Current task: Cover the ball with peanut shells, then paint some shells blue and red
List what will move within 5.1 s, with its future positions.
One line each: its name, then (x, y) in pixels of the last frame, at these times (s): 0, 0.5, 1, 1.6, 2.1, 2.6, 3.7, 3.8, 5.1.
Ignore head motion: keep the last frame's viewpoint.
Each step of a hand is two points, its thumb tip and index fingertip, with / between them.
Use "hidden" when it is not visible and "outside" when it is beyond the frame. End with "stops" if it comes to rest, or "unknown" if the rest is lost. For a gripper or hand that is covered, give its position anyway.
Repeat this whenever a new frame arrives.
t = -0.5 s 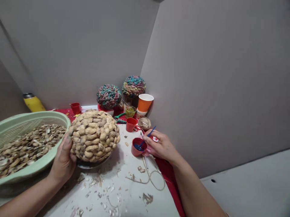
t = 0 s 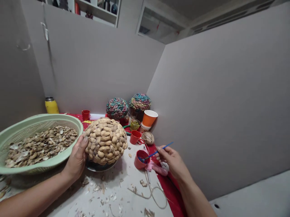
blue paintbrush: (157, 151) (155, 137) (136, 140) (144, 145) (141, 150) (146, 152) (140, 147) (141, 146) (179, 155)
right hand: (157, 147)/(158, 150) (160, 132)/(159, 135) (132, 137)/(131, 141) (143, 142)/(141, 144) (135, 149)/(132, 148) (140, 151)/(137, 151) (135, 145)/(133, 146) (137, 144)/(134, 146) (173, 153)/(171, 157)

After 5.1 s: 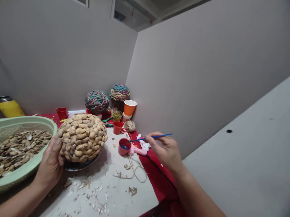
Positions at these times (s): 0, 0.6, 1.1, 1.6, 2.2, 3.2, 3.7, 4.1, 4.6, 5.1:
blue paintbrush: (151, 137) (133, 142) (135, 141) (143, 138) (125, 123) (120, 129) (115, 139) (120, 134) (117, 138) (164, 130)
left hand: (63, 136)/(67, 129) (60, 139)/(64, 129) (62, 138)/(66, 129) (62, 137)/(66, 131) (60, 139)/(65, 129) (60, 140)/(64, 130) (59, 140)/(65, 130) (59, 140)/(65, 130) (58, 141)/(64, 131) (62, 140)/(66, 130)
right hand: (147, 136)/(146, 140) (129, 142)/(131, 149) (130, 140)/(131, 145) (142, 133)/(144, 141) (128, 115)/(130, 124) (118, 126)/(118, 132) (111, 140)/(109, 138) (116, 134)/(115, 134) (113, 139)/(110, 139) (157, 130)/(158, 129)

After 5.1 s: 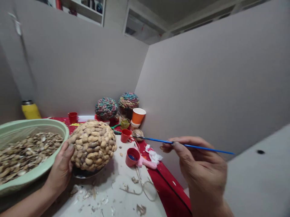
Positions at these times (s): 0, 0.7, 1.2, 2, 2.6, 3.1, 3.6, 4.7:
blue paintbrush: (181, 145) (143, 154) (146, 153) (153, 151) (156, 139) (127, 138) (132, 140) (130, 156)
right hand: (173, 143)/(174, 143) (140, 154)/(139, 158) (145, 152)/(143, 156) (152, 148)/(153, 150) (159, 136)/(159, 139) (128, 135)/(126, 138) (134, 137)/(132, 140) (123, 158)/(119, 154)

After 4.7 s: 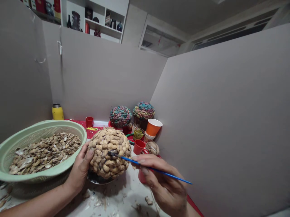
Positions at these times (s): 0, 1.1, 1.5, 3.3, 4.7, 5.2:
blue paintbrush: (150, 168) (215, 169) (177, 166) (170, 167) (156, 140) (158, 148)
left hand: (93, 148)/(94, 138) (94, 146)/(95, 137) (96, 143)/(98, 136) (93, 145)/(96, 136) (88, 142)/(88, 135) (88, 143)/(85, 137)
right hand: (141, 170)/(139, 164) (194, 164)/(199, 163) (175, 166)/(173, 170) (170, 165)/(173, 168) (156, 136)/(154, 139) (152, 144)/(150, 147)

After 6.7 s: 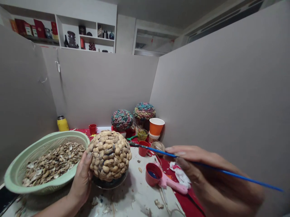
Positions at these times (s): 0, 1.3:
blue paintbrush: (199, 165) (172, 155)
right hand: (175, 160)/(180, 158) (172, 149)/(173, 152)

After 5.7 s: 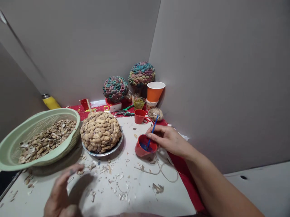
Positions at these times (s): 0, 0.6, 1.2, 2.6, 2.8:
blue paintbrush: (153, 132) (144, 145) (150, 150) (147, 160) (147, 151)
red cup of blue paint: (145, 146) (139, 164) (133, 162) stops
right hand: (147, 135)/(147, 138) (138, 150)/(138, 155) (141, 153)/(142, 155) (138, 162)/(138, 166) (138, 156)/(138, 159)

